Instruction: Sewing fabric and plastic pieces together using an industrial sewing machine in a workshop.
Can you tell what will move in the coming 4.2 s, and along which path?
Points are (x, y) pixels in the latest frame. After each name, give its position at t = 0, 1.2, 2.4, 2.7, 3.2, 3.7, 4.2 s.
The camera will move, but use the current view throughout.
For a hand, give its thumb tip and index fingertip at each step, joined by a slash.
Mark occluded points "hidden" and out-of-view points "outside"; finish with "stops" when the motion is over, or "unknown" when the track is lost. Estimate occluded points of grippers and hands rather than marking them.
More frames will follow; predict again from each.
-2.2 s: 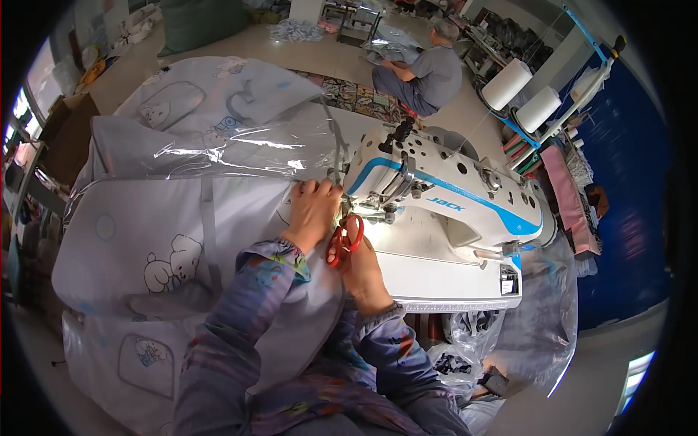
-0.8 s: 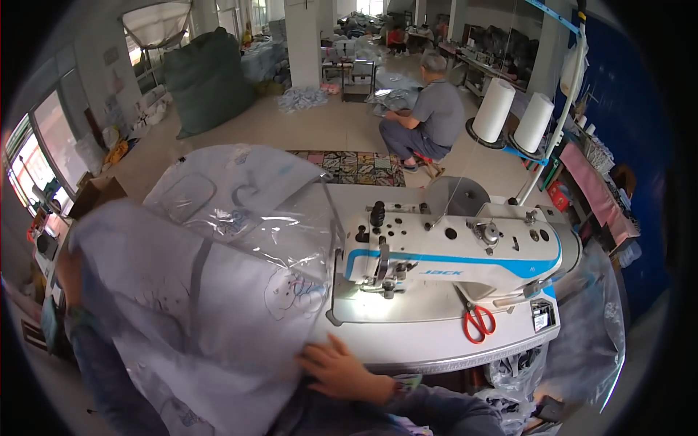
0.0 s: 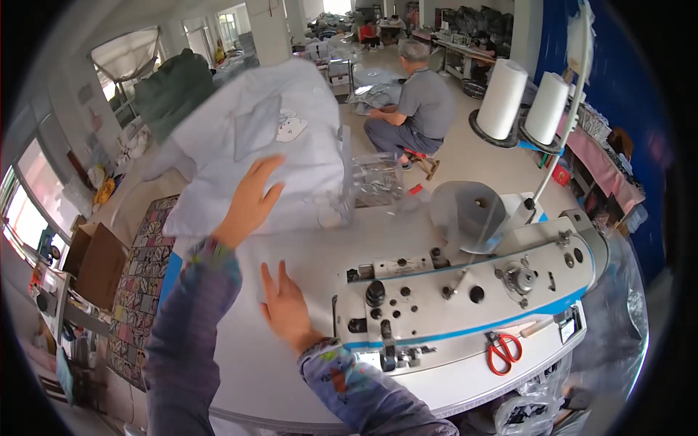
gray cartoon-print fabric panel: hidden outside (177, 357) (202, 356) (229, 347) (248, 324) (248, 316)
left hand: (278, 188)/(280, 162) (295, 429)/(285, 416) (260, 263)/(283, 260) (329, 324)/(320, 298) (310, 324)/(302, 305) (251, 360)/(248, 343) (251, 366)/(254, 346)
right hand: (264, 302)/(269, 266) (316, 378)/(307, 368) outside/(287, 430) (299, 432)/(295, 423) outside (596, 382)/(596, 380) (616, 375)/(611, 385)

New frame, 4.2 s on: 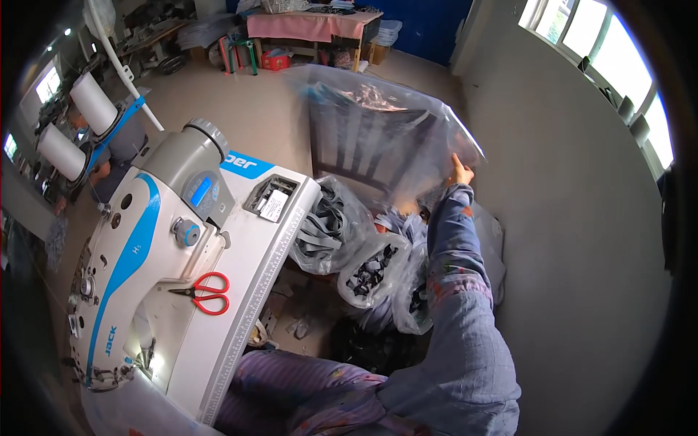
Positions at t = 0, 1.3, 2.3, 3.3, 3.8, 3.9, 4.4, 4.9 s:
gray cartoon-print fabric panel: (131, 412) (143, 425) hidden hidden outside outside outside outside
clear plastic sheet: (393, 125) (395, 108) outside hidden outside outside outside outside
left hand: outside/(132, 425) outside/(137, 435) outside unknown
right hand: (450, 153)/(460, 162) (486, 51)/(473, 50) unknown

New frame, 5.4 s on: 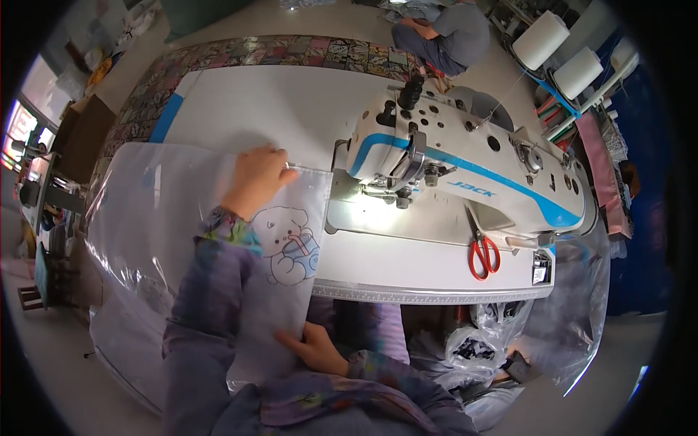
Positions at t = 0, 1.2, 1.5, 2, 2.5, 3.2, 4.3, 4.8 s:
gray cartoon-print fabric panel: (180, 234) (204, 243) (205, 240) (205, 238) (208, 235) (205, 238) (243, 243) (264, 235)
clear plastic sheet: (174, 234) (198, 248) (200, 245) (200, 244) (203, 240) (199, 243) (240, 248) (252, 237)
left hand: (300, 173)/(283, 169) (356, 195)/(350, 194) (352, 191)/(351, 191) (351, 190)/(349, 190) (356, 181)/(348, 177) (355, 187)/(351, 179) (347, 239)/(357, 217) (343, 222)/(357, 206)
right hand: (279, 336)/(277, 328) (363, 223)/(374, 208) (356, 222)/(365, 198) (357, 219)/(367, 196) (382, 208)/(389, 197) (370, 257)/(380, 260) (348, 335)/(352, 329) (507, 248)/(517, 239)

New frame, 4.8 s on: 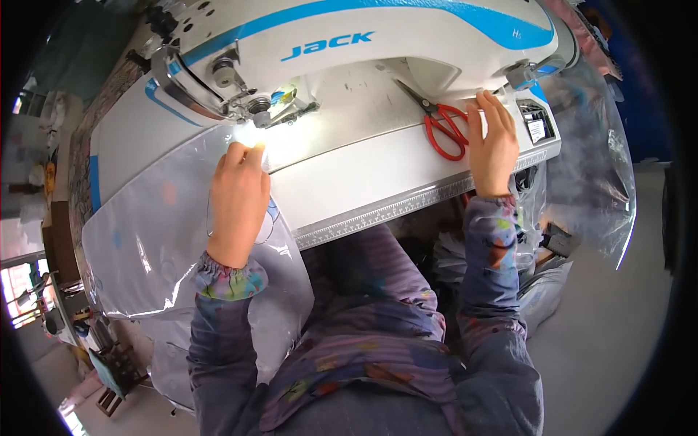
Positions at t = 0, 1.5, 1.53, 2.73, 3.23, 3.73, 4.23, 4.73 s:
gray cartoon-print fabric panel: (174, 234) (162, 252) (161, 253) (158, 254) (154, 236) (151, 234) (151, 246) (154, 251)
clear plastic sheet: (174, 240) (158, 264) (157, 264) (153, 268) (150, 240) (148, 238) (150, 257) (154, 272)
left hand: (257, 172)/(261, 146) (233, 169)/(236, 149) (225, 167)/(228, 147) (283, 181)/(285, 180) (275, 176)/(275, 174) (274, 178)/(272, 175) (273, 188)/(267, 183) (342, 282)/(342, 259)
right hand: (474, 108)/(483, 93) (553, 109)/(545, 113) (546, 119)/(537, 121) (211, 224)/(189, 203) (207, 225)/(188, 203) (206, 226)/(188, 206) (207, 216)/(196, 205) (273, 184)/(264, 180)

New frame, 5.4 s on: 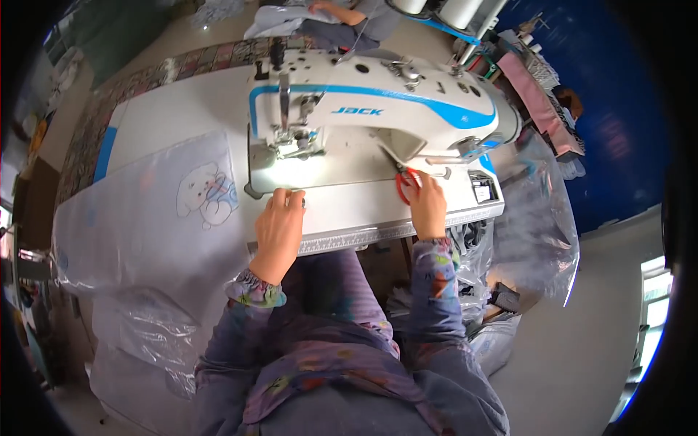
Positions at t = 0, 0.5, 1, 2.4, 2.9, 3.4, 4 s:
red-handled scissors: (405, 178) (445, 159) (448, 122) (406, 186) stops
metal bobbin case: (302, 202) (298, 196) (300, 197) (278, 187) (293, 188) (300, 211) hidden
bobbin wound with thread: (408, 71) (408, 71) (408, 71) (314, 188) (297, 188) hidden hidden
left hand: (300, 210)/(300, 194) (298, 207)/(292, 190) (299, 208)/(294, 193) (280, 196)/(275, 177) (297, 195)/(302, 175) (286, 211)/(299, 206) (286, 247)/(285, 243)
right hand: (411, 188)/(415, 173) (463, 150)/(435, 141) (468, 97)/(431, 105) (338, 169)/(328, 194) (311, 194)/(307, 215) (313, 196)/(317, 193) (346, 207)/(345, 204)

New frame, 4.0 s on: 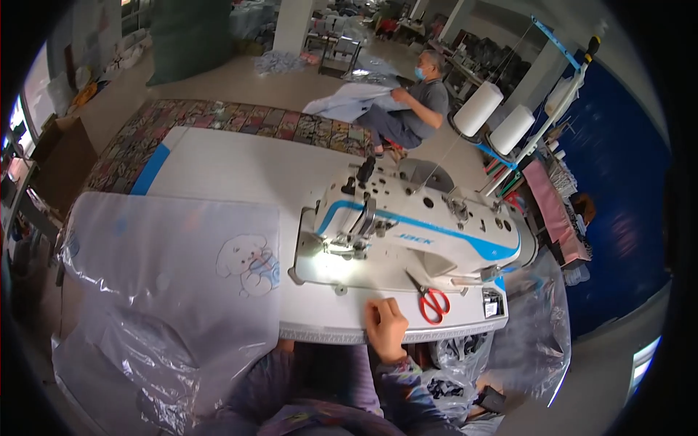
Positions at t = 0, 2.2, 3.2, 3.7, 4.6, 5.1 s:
empty metal bobbin: (340, 290) (340, 290) (402, 275) (412, 279) (413, 275) (438, 297)
left hand: (298, 322)/(297, 319) (327, 349)/(328, 344) (394, 270)/(400, 266) (408, 279)/(407, 276) (411, 280)/(410, 284) (429, 285)/(430, 289)
right hand: (373, 308)/(373, 305) (471, 243)/(475, 234) (436, 285)/(435, 273) (442, 279)/(440, 267) (449, 292)/(451, 288) (458, 298)/(460, 294)

